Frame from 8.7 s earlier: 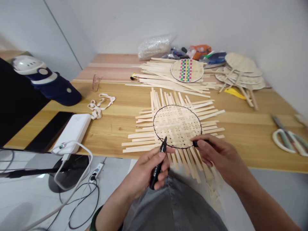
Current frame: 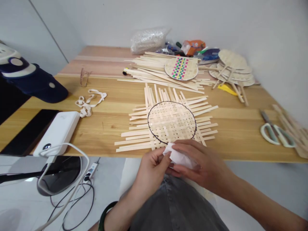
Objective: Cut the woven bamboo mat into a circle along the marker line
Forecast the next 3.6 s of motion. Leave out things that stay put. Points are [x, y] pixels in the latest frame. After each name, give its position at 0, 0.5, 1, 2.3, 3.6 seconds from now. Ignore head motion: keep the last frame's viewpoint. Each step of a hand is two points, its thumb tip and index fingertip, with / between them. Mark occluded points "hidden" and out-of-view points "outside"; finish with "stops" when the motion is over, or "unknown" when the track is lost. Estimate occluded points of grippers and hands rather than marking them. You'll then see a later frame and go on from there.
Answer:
white tissue: [179, 157] [182, 130] [157, 133] [173, 130] [224, 102]
left hand: [180, 151]/[181, 158] [144, 139]/[148, 131] [149, 136]/[152, 128] stops
right hand: [176, 161]/[172, 148] [183, 122]/[179, 122] [160, 135]/[157, 137] [168, 122]/[163, 122] [226, 101]/[224, 98]

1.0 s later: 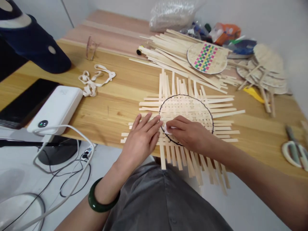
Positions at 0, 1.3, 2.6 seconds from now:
white tissue: [167, 129] [188, 131] [256, 109]
right hand: [171, 133]/[167, 134] [186, 121]/[180, 120] [262, 108]/[258, 105]

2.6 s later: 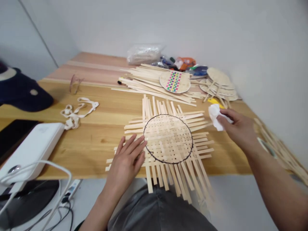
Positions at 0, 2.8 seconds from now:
white tissue: [216, 117] [285, 136]
right hand: [218, 116]/[216, 114] [280, 138]/[282, 133]

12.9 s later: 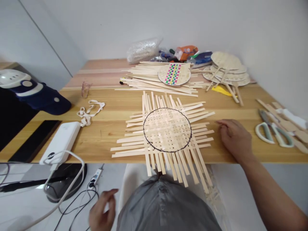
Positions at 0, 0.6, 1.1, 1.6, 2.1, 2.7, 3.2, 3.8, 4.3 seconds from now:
right hand: [223, 125]/[216, 123] [189, 123]/[188, 109] [184, 126]/[187, 113] [195, 111]/[192, 106] [185, 109]/[178, 106] [184, 110]/[178, 107] [184, 110]/[179, 106] [182, 109]/[173, 104] [181, 111]/[172, 105]

